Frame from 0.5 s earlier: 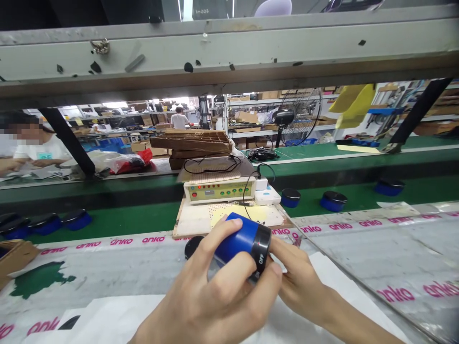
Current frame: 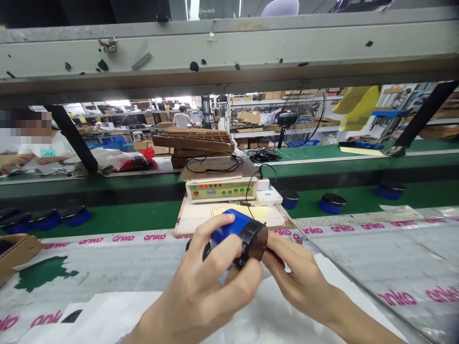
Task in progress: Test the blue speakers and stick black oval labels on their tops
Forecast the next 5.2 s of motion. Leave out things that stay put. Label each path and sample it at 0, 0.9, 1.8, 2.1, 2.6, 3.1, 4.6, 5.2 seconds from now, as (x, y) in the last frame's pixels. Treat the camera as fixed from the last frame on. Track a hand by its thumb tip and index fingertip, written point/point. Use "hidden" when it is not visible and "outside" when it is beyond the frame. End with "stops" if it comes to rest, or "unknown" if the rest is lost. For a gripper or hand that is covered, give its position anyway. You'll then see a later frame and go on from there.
blue speaker with black top: (240, 237) (256, 250) hidden hidden hidden hidden hidden hidden
blue speaker with black top: (289, 200) (290, 196) (242, 251) (242, 248) (245, 236) (235, 238) (278, 307) (278, 307)
blue speaker with black top: (332, 204) (332, 204) (332, 204) (332, 204) (332, 204) (332, 204) (234, 239) (235, 240)
black test cable with plug: hidden (300, 218) (277, 249) (274, 247) hidden hidden (267, 241) hidden
left hand: (241, 254)/(259, 264) (261, 267)/(262, 240) (244, 238)/(239, 217) (265, 269)/(235, 214) (247, 260)/(279, 262) (232, 253)/(250, 220) (219, 209)/(240, 214) (252, 261)/(240, 214)
right hand: (263, 253)/(251, 250) (289, 190)/(292, 188) (283, 261)/(297, 282) (275, 249)/(276, 263) (263, 243)/(264, 257) (252, 259)/(251, 263) (275, 245)/(275, 261) (258, 240)/(259, 253)

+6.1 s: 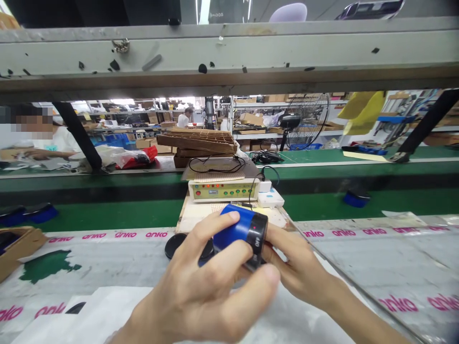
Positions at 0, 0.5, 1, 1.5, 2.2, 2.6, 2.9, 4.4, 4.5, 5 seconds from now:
blue speaker with black top: hidden hidden hidden (231, 252) (252, 270) (252, 270) (252, 270) (252, 270) (252, 270) (257, 253)
blue speaker with black top: (279, 308) (279, 308) (279, 308) (279, 308) (279, 308) (279, 308) (279, 308) (282, 293) (282, 283) (286, 289)
blue speaker with black top: (242, 235) (250, 245) (224, 245) (204, 253) (221, 224) (221, 239) (205, 228) (149, 242) stops
blue speaker with black top: (174, 247) (174, 247) (174, 247) (174, 247) hidden hidden hidden (231, 288) (240, 295) (241, 302)
blue speaker with black top: hidden hidden hidden hidden (231, 254) (231, 254) (231, 254) (231, 254) (231, 254) (230, 243)
black test cable with plug: hidden hidden (289, 216) (278, 230) (258, 212) (256, 217) (244, 208) (287, 244) (286, 241) (260, 219)
right hand: (263, 243)/(253, 250) (267, 246)/(257, 253) (306, 205)/(307, 216) (235, 262)/(242, 250) (225, 235)/(228, 204) (228, 238)/(245, 233) (221, 220)/(240, 224) (281, 293)/(281, 287) (277, 280)/(281, 276) (262, 252)/(263, 250)

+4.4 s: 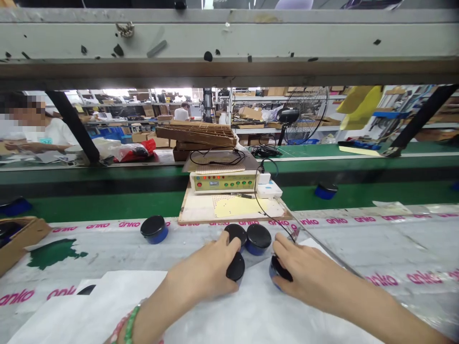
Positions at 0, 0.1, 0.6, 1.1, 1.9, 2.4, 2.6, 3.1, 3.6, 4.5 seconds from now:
blue speaker with black top: (257, 239) (257, 239) (258, 236) hidden hidden (271, 236) stops
blue speaker with black top: (280, 270) (281, 262) (285, 266) (285, 266) (285, 262) (286, 261) (274, 275) (247, 254) stops
blue speaker with black top: (326, 191) (326, 191) (326, 191) (326, 191) (326, 191) (326, 191) (326, 191) (314, 186) (278, 215) hidden
blue speaker with black top: (234, 268) (243, 273) (244, 279) (244, 279) (244, 279) (244, 279) (248, 280) (229, 228) (222, 226) (222, 226)
blue speaker with black top: (235, 235) (235, 235) (233, 228) (240, 228) (243, 233) (193, 230) (179, 229) stops
black test cable with plug: (285, 229) (284, 226) (260, 208) (261, 215) (259, 222) (303, 226) (297, 238) (292, 211) (284, 202) (270, 221)
left hand: (237, 291)/(239, 261) (245, 287)/(242, 257) (241, 247)/(238, 218) (250, 247)/(252, 218) (246, 249)/(253, 223) unknown
right hand: (279, 272)/(279, 267) (275, 261)/(280, 257) (262, 237)/(263, 235) (246, 230)/(240, 210) (241, 234)/(240, 219) (284, 259)/(295, 250) (280, 282)/(282, 271) (290, 183)/(295, 180) (264, 212)/(279, 207) (272, 225)/(264, 235)

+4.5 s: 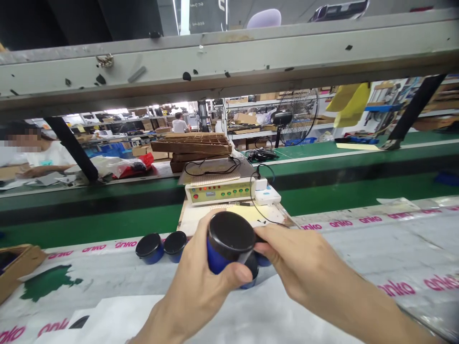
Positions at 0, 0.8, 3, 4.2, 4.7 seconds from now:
blue speaker with black top: (230, 243) (218, 235) hidden (275, 238) (275, 238)
blue speaker with black top: (175, 246) (175, 246) (175, 246) (174, 247) outside
black test cable with plug: (260, 236) hidden (351, 240) stops
black oval label: hidden hidden (183, 322) outside outside
left hand: (251, 267)/(230, 214) (224, 253)/(237, 259) outside/(155, 330) (181, 256)/(169, 231) outside/(212, 331)
right hand: (261, 241)/(254, 252) (248, 244)/(249, 253) (243, 282)/(229, 278) outside (249, 336)/outside

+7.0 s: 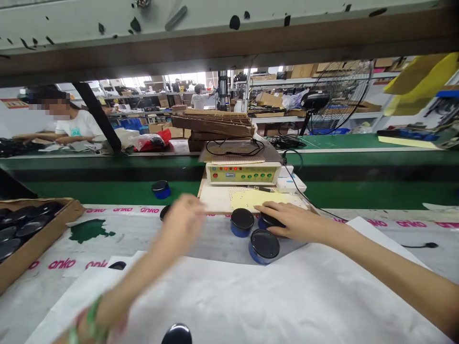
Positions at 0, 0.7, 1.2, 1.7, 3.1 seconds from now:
blue speaker with black top: (264, 247) (266, 246) (274, 260) (285, 266) (184, 223)
blue speaker with black top: hidden (304, 221) (311, 231) stops
left hand: (204, 218)/(203, 207) (278, 273)/(271, 226) (299, 295)/(265, 214) (307, 316)/(281, 239) outside/(212, 278)
right hand: (269, 226)/(255, 208) (299, 230)/(288, 216) (288, 272)/(262, 234) (305, 233)/(281, 225) (259, 343)/(244, 318)

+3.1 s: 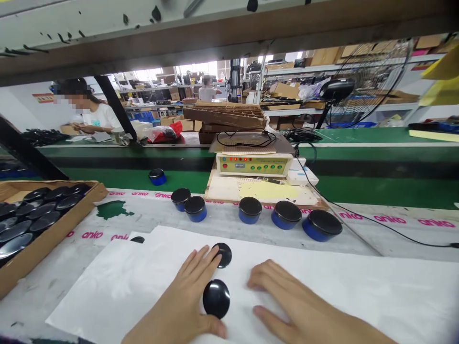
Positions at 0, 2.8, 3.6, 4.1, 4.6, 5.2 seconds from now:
blue speaker with black top: (250, 209) (250, 209) (250, 209) (250, 209) (225, 220) (236, 279)
black oval label: (216, 298) (216, 298) (229, 317) (279, 252) (348, 160) (232, 270)
left hand: (223, 343)/(221, 258) (229, 340)/(219, 250) outside/(225, 253) outside/(228, 263) (227, 234)/(224, 209) (246, 294)/(230, 253)
right hand: (263, 312)/(251, 292) (219, 291)/(209, 277) (239, 304)/(225, 304) unknown

